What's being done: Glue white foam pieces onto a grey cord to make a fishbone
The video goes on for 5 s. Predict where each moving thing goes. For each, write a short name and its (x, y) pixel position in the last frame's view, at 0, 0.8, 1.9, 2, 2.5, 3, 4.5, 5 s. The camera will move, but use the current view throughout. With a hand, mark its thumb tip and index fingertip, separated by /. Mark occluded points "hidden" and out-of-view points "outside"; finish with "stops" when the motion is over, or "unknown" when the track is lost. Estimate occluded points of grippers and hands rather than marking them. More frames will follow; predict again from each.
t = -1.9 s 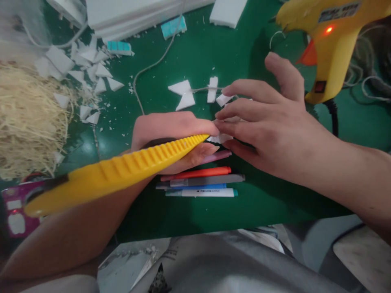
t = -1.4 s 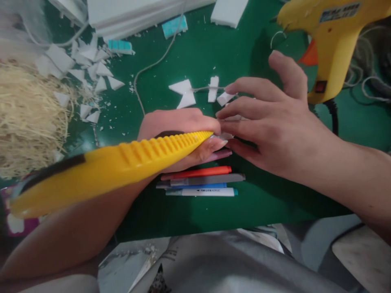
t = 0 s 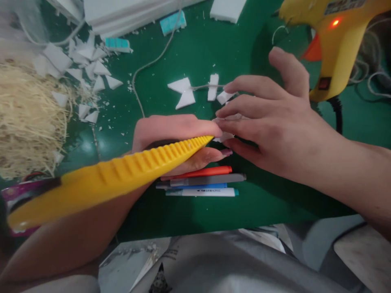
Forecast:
yellow utility knife: (119, 174) (113, 180) (127, 185) (125, 187) (107, 179) (112, 181) (87, 151) (79, 161)
white foam fishbone on grey cord: (224, 98) (225, 99) (224, 98) (224, 98) (224, 98) (224, 98) (218, 124) (219, 138)
left hand: (227, 163)/(225, 144) (230, 156)/(222, 151) (230, 165)/(225, 146) (225, 150)/(221, 136) (221, 161)/(221, 147) (219, 160)/(222, 150) (178, 135)/(192, 104) (170, 153)/(195, 104)
right hand: (222, 135)/(215, 134) (221, 134)/(217, 133) (223, 134)/(216, 135) (224, 136)/(215, 133) (223, 135)/(217, 133) (226, 135)/(212, 132) (228, 133)/(213, 125) (224, 143)/(206, 135)

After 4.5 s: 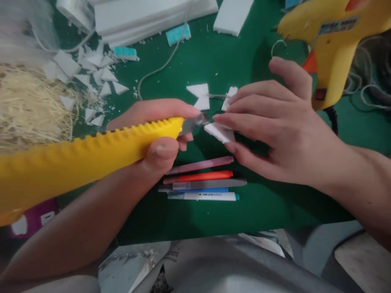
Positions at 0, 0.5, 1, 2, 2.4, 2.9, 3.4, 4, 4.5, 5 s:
yellow utility knife: (101, 156) (93, 165) (114, 167) (151, 169) (149, 172) (143, 175) hidden (102, 175) (127, 170) (130, 171)
white foam fishbone on grey cord: (220, 130) (221, 144) (226, 123) (233, 113) (232, 113) (233, 113) (213, 133) stops
left hand: (184, 142)/(196, 112) (178, 160)/(199, 112) unknown
right hand: (230, 139)/(215, 132) (225, 149)/(209, 141) (232, 135)/(205, 115) (238, 116)/(225, 93) (236, 121)/(226, 84) (238, 122)/(220, 94) (217, 144)/(191, 122) (223, 136)/(187, 117) (223, 137)/(189, 124) (223, 137)/(187, 126)

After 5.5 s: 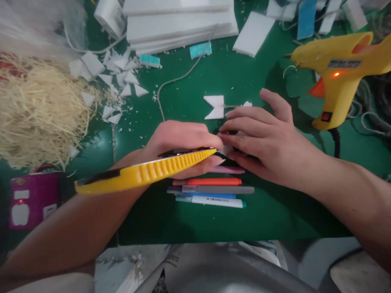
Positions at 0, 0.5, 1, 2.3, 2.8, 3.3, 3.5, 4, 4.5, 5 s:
yellow utility knife: (150, 171) (149, 175) (132, 172) (128, 158) (130, 118) (144, 105) (148, 88) (172, 71) (183, 76) (184, 75)
left hand: (217, 157)/(217, 153) (225, 156)/(212, 159) (213, 160)/(209, 156) (227, 143)/(216, 146) (228, 139)/(216, 141) (219, 141)/(208, 139) (213, 134)/(201, 117) (223, 120)/(208, 128) (236, 132)/(216, 135) (229, 137)/(215, 131)

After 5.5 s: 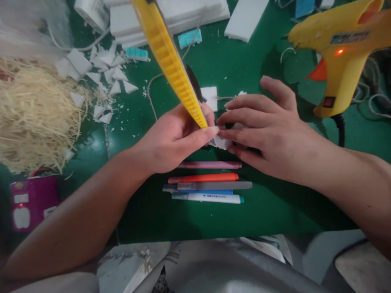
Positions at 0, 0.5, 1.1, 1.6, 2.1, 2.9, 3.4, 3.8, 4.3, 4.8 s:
yellow utility knife: (171, 65) (170, 67) (170, 67) (163, 65) (161, 65) (150, 69) (139, 72) (143, 71) (117, 96) (131, 163)
left hand: (233, 130)/(209, 131) (223, 131)/(209, 135) (219, 136)/(208, 138) (221, 136)/(207, 139) (217, 135)/(206, 140) (214, 134)/(210, 136) (209, 128)/(207, 128) (222, 127)/(210, 132) (214, 135)/(214, 139) (219, 146)/(212, 144)

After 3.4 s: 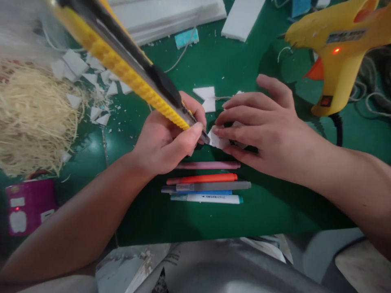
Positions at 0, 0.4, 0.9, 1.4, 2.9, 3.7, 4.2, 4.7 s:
yellow utility knife: (134, 73) (139, 72) (113, 97) (129, 164) (127, 159) (128, 158) stops
left hand: (207, 128)/(205, 129) (220, 127)/(208, 133) (213, 136)/(212, 139) (217, 146)/(211, 144) (216, 140)/(212, 146) (216, 139)/(215, 145) (217, 138)/(215, 143) (216, 136)/(214, 146)
right hand: (224, 139)/(211, 139) (225, 139)/(210, 138) (224, 138)/(211, 139) (225, 139)/(210, 140) (228, 137)/(204, 121) stops

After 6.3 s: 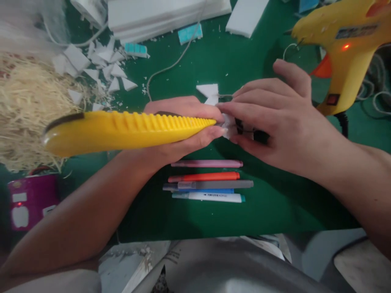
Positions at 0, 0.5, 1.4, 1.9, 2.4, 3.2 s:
yellow utility knife: (133, 130) (108, 139) (135, 159) (148, 163) (155, 170) (166, 180)
white foam fishbone on grey cord: (229, 125) (223, 127) (224, 131) (225, 132) (227, 133) (230, 131)
left hand: (219, 128)/(223, 126) (211, 128)/(214, 131) (200, 135)/(216, 123) (208, 136)/(220, 126) unknown
right hand: (233, 127)/(212, 116) (228, 127)/(208, 117) (226, 138)/(220, 125) (222, 132)/(225, 128) (226, 133)/(226, 132) (226, 130)/(226, 133)

